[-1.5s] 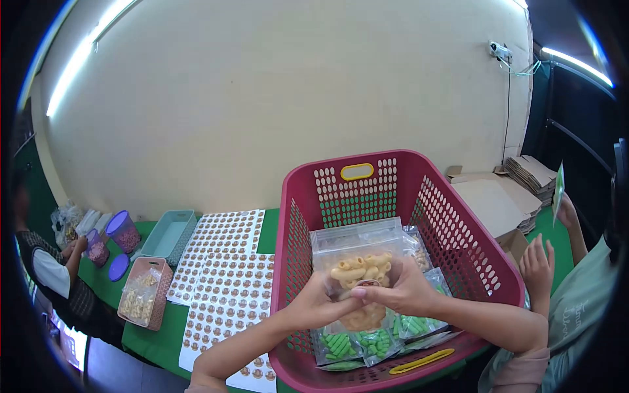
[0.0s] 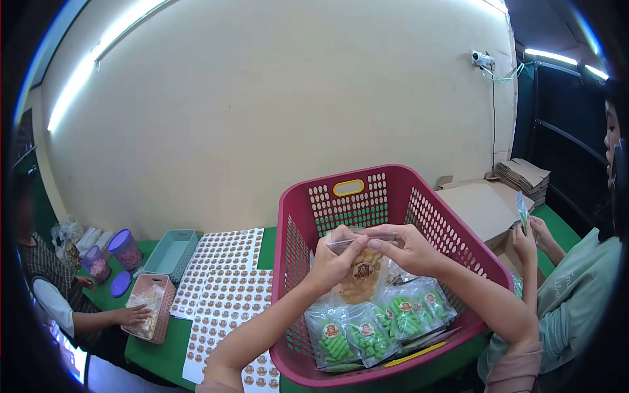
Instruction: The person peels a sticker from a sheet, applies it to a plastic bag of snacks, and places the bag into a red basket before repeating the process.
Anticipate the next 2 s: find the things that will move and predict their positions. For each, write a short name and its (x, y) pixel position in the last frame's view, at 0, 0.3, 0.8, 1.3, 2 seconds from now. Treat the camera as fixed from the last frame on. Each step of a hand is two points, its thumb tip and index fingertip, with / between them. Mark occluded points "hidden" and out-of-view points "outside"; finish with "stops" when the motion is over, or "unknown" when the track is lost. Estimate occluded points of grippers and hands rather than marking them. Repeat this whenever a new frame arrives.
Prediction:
clear zip bag of yellow snacks: (361, 270) (372, 262) (368, 260) (374, 233) (364, 262)
left hand: (365, 238)/(365, 242) (364, 238)/(369, 237) (355, 232)/(363, 230) (383, 262)/(354, 214) (363, 239)/(362, 237)
right hand: (374, 241)/(362, 235) (380, 232)/(377, 231) (386, 225)/(378, 228) (394, 217)/(385, 213) (381, 227)/(375, 229)

